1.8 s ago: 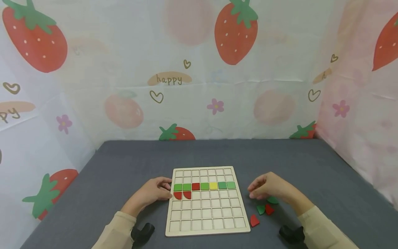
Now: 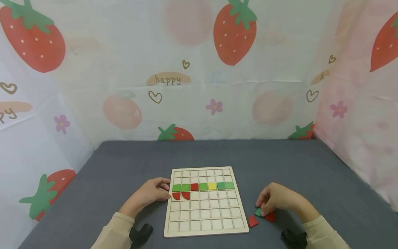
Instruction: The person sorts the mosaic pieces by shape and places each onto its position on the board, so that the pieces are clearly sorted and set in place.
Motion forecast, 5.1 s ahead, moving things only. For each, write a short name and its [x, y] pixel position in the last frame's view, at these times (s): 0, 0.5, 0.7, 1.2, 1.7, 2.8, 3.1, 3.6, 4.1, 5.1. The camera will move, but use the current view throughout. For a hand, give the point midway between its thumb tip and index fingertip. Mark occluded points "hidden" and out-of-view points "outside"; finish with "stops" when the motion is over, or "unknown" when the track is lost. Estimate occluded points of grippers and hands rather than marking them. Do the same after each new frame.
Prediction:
green quarter-circle piece: [259, 212] [259, 213] [259, 213] [260, 210] [259, 207] [235, 196] [226, 194] [213, 191] [204, 189] [195, 195]
right hand: [252, 205] [255, 206] [255, 206] [256, 203] [254, 199] [232, 190] [224, 188] [212, 185] [202, 183] [194, 188]

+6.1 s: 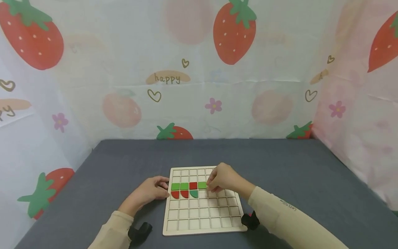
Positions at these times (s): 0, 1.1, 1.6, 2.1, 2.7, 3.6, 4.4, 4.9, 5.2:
red quarter-circle piece: [252, 220] [252, 220] [252, 220] [251, 220] [252, 218] [242, 206] [227, 195] [218, 189] [212, 189]
right hand: [204, 184] [233, 192] [240, 201] [244, 209] [248, 211] [237, 199] [222, 188] [215, 183] [210, 182]

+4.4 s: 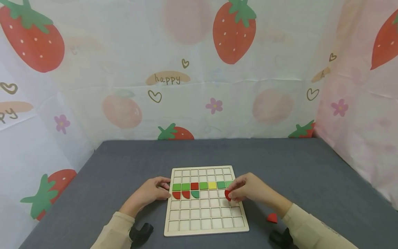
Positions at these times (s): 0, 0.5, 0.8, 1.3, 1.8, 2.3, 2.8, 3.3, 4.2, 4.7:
red quarter-circle piece: [228, 195] [219, 190] [213, 189] [207, 190] [205, 192] stops
right hand: [223, 189] [216, 184] [211, 183] [205, 184] [203, 185] [203, 187] [204, 187] [211, 185] [244, 180] [257, 184]

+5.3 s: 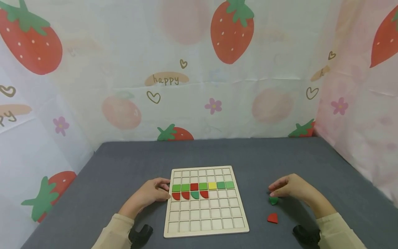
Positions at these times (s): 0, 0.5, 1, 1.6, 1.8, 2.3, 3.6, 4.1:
green quarter-circle piece: [274, 201] [273, 201] [273, 202] [273, 203] [273, 204] [269, 199] [233, 190] [221, 191]
right hand: [262, 187] [266, 194] [266, 196] [268, 197] [267, 196] [263, 192] [230, 183] [220, 184]

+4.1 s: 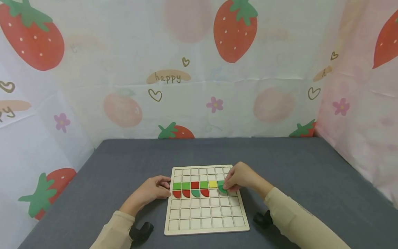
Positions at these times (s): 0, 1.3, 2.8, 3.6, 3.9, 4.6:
green quarter-circle piece: [222, 190] [214, 192] stops
right hand: [220, 182] [213, 186] [225, 182] [247, 194] [253, 198] [263, 208]

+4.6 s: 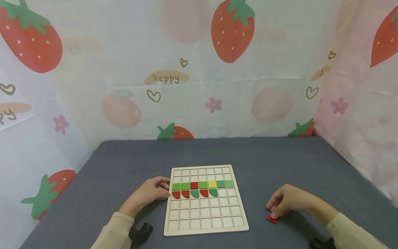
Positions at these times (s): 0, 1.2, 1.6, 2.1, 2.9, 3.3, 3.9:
red quarter-circle piece: [272, 219] [266, 215] [261, 214] [250, 203] [237, 191] [233, 189] hidden
right hand: [262, 207] [258, 207] [252, 206] [243, 197] [230, 185] [227, 184] unknown

